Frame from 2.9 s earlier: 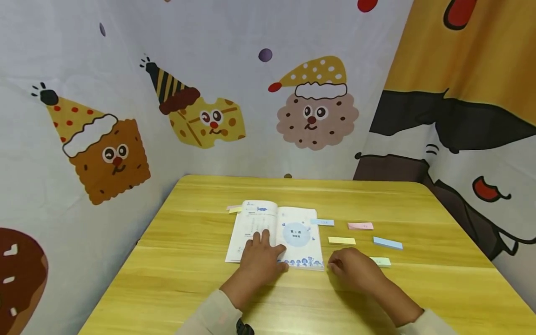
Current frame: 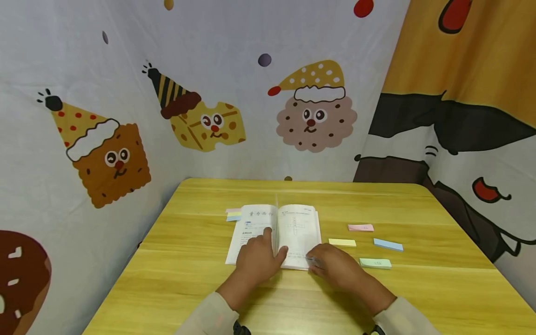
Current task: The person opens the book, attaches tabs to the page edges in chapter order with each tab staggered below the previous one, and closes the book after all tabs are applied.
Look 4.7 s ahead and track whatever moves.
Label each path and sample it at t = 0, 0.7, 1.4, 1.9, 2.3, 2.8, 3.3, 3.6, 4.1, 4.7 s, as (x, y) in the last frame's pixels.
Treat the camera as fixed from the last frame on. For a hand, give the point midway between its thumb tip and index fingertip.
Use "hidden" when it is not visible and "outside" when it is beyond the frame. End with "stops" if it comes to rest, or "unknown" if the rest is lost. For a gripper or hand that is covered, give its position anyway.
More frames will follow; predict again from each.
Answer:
left hand: (276, 240) (281, 253) (273, 234) (275, 250) (287, 258) (274, 234) (275, 243) (284, 258) (277, 239) (279, 251)
right hand: (311, 265) (316, 260) (308, 262) (315, 265) (318, 252) (308, 260) (314, 262) (319, 254) (307, 260) (317, 261)

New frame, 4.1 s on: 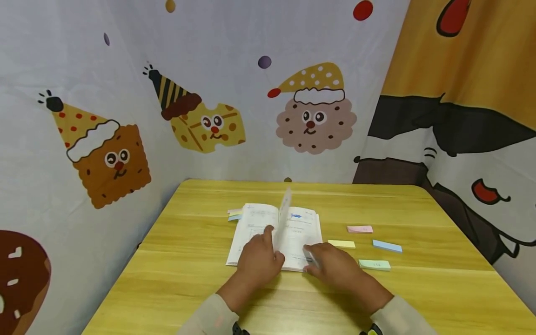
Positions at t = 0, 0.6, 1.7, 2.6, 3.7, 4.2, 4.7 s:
left hand: (276, 240) (279, 252) (269, 231) (290, 264) (265, 229) (287, 258) (291, 262)
right hand: (307, 261) (317, 262) (310, 265) (318, 269) (317, 263) (317, 262) (317, 248)

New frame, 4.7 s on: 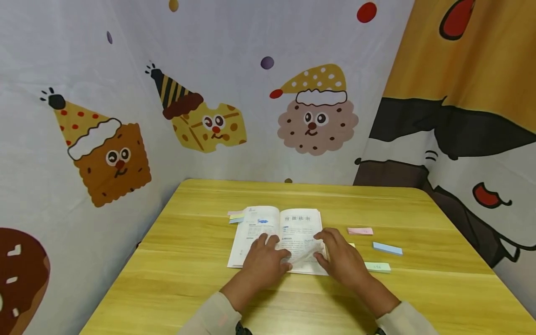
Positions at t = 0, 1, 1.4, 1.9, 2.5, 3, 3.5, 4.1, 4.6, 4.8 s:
left hand: (291, 263) (272, 241) (290, 258) (285, 247) (277, 251) (290, 259) (269, 236) (294, 262) (281, 242) (271, 230)
right hand: (318, 250) (319, 267) (318, 258) (308, 263) (316, 267) (320, 250) (313, 271) (322, 254) (310, 263) (312, 267)

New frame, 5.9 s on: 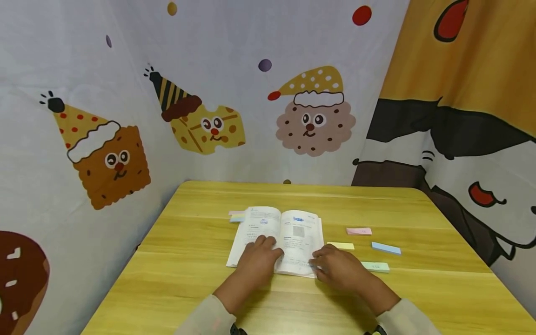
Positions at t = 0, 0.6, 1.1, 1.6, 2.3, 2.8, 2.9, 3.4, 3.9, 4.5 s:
left hand: (280, 259) (292, 264) (264, 229) (287, 261) (273, 234) (283, 255) (285, 258) (292, 261) (279, 241) (278, 243)
right hand: (315, 268) (313, 262) (311, 270) (316, 264) (311, 267) (316, 267) (318, 265) (319, 254) (317, 263) (316, 268)

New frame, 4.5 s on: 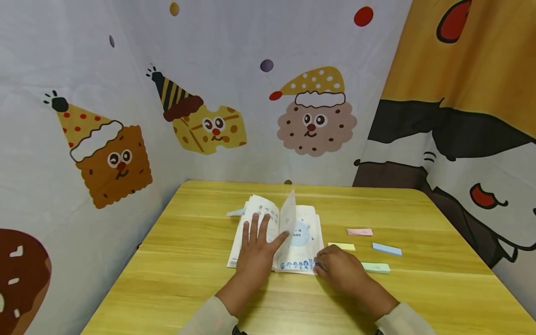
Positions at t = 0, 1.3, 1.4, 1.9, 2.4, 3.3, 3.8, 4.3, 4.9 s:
pale green sticky tab: hidden hidden hidden hidden hidden hidden (367, 262) (338, 237) (320, 231)
left hand: (278, 243) (283, 258) (283, 259) (285, 261) stops
right hand: (317, 268) (318, 270) (319, 270) (351, 258) (364, 266) (367, 268) (367, 264) (339, 240) (319, 232)

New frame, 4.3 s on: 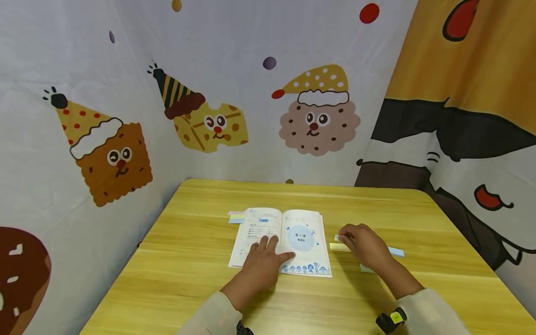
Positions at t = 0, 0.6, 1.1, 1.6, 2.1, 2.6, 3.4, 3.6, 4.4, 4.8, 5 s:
pale green sticky tab: (340, 238) (322, 231) (321, 232) (321, 232) (321, 232) (321, 232) (325, 233) (325, 233) (326, 227) (297, 222) (278, 219)
left hand: (287, 263) (287, 264) (287, 265) (286, 265) (286, 266) (286, 267) (288, 268) (293, 267) (293, 259) (280, 238) (271, 232)
right hand: (341, 240) (321, 232) (319, 231) (318, 231) (317, 231) (317, 231) (323, 252) (338, 266) (325, 271) (320, 270) (319, 270)

